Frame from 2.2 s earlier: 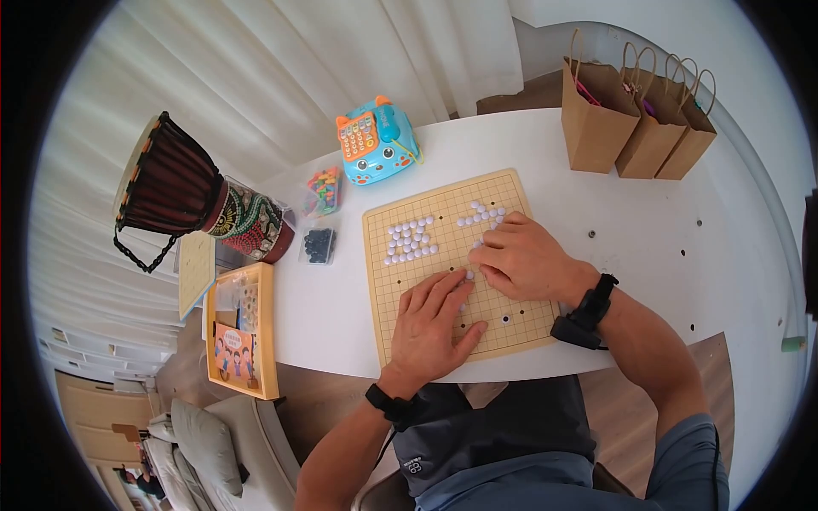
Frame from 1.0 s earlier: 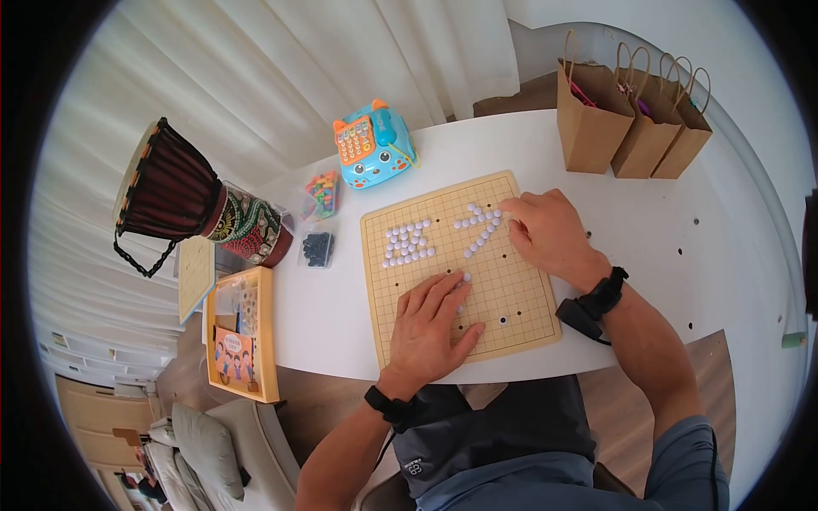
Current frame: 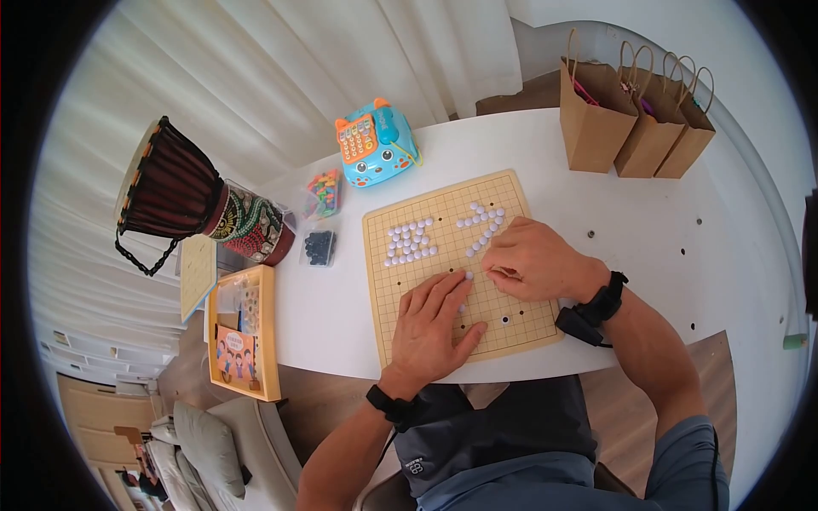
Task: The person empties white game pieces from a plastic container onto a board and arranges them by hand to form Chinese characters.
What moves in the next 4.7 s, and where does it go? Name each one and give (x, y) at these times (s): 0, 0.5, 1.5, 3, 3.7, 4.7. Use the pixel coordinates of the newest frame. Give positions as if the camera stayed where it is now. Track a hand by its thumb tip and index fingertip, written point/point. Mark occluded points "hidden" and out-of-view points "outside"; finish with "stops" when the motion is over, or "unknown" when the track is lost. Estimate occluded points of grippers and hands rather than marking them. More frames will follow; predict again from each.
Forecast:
white game piece: (505, 319) (505, 319) (494, 262) (496, 218) hidden hidden
white game piece: (469, 275) (469, 275) (469, 275) (469, 275) (469, 275) (478, 246)
left hand: (478, 326)/(469, 281) (478, 326)/(471, 279) (478, 325)/(468, 277) (493, 311)/(481, 267) stops
right hand: (493, 275)/(495, 273) (494, 280)/(495, 277) (497, 267)/(507, 264) (500, 212)/(500, 211) (500, 222)/(493, 218) (497, 249)/(501, 246)

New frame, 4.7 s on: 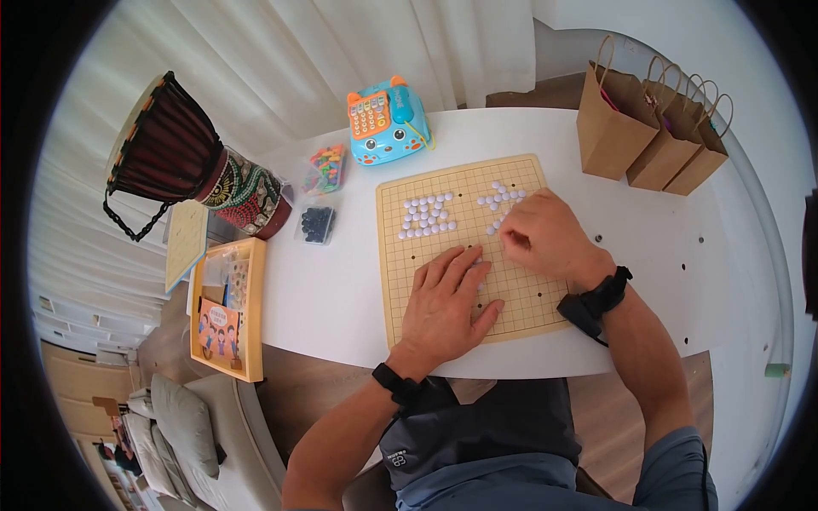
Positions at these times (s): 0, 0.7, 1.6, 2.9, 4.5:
white game piece: (500, 236) (505, 210) hidden hidden hidden
left hand: (494, 304)/(486, 265) (493, 304)/(486, 265) (493, 303)/(485, 264) (481, 294)/(467, 248) (473, 288)/(479, 275)
right hand: (506, 242)/(510, 240) (510, 203)/(516, 205) (513, 211)/(509, 210) (499, 250)/(495, 244) (524, 223)/(525, 222)

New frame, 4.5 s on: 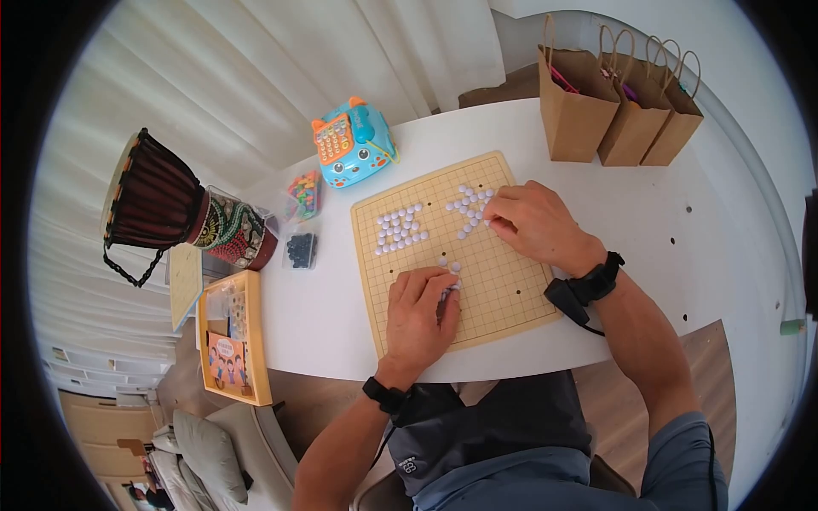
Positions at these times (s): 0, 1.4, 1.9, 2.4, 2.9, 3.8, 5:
white game piece: (455, 267) (459, 275) (498, 228) (492, 224) stops
white game piece: hidden hidden (457, 264) (457, 264) (457, 264) (502, 235) (500, 229)
right hand: (493, 222)/(495, 221) (471, 283)/(470, 275) (510, 235)/(514, 231) (500, 225)/(506, 224) (492, 238)/(496, 232) (516, 244)/(521, 241) (509, 231)/(518, 228)

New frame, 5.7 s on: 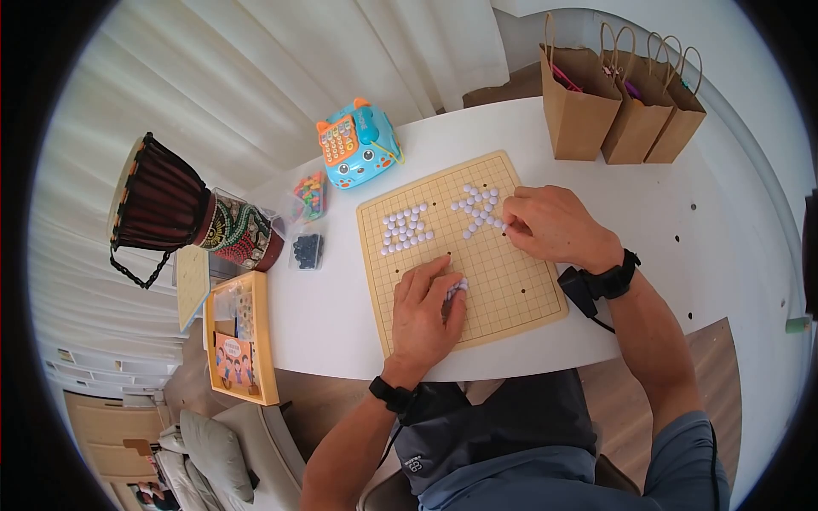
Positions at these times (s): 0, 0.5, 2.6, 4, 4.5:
right hand: (515, 228)/(521, 225) (515, 229)/(520, 224) (505, 234)/(492, 215) stops

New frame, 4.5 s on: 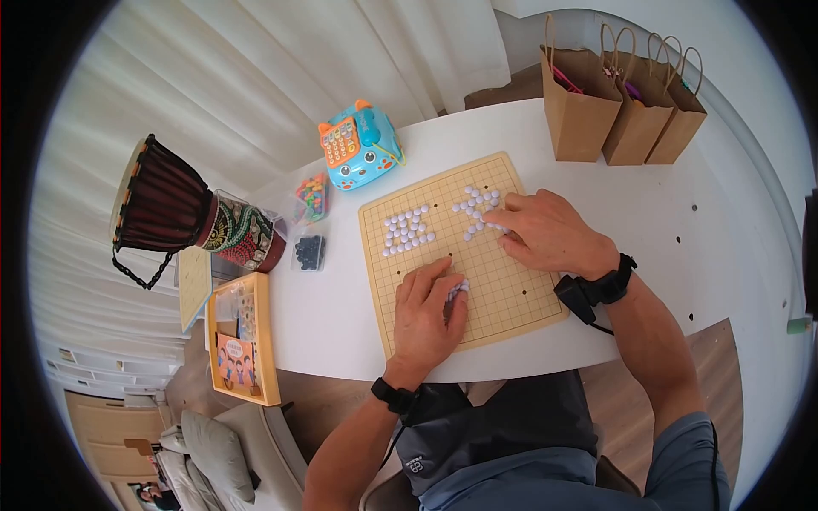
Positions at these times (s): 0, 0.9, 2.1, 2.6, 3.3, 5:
right hand: (506, 237)/(493, 222) (487, 255)/(474, 239) (509, 214)/(499, 206) (515, 210)/(503, 202) (510, 221)/(498, 212) (516, 214)/(505, 202)

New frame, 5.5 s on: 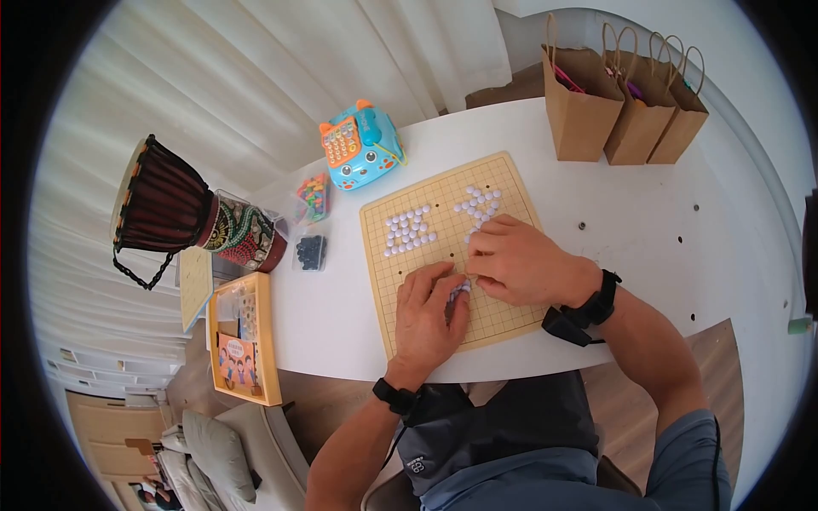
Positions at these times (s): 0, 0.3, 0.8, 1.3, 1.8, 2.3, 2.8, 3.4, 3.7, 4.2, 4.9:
white game piece: hidden (465, 287) (467, 287) (471, 272) (476, 255) (481, 239) (522, 182) (518, 191) stops
right hand: (481, 280)/(478, 275) (474, 291)/(475, 284) (473, 294)/(474, 284) (474, 295)/(476, 282) (474, 295)/(476, 284) (488, 242)/(491, 238) (526, 184)/(528, 179) (524, 198)/(527, 197) stops

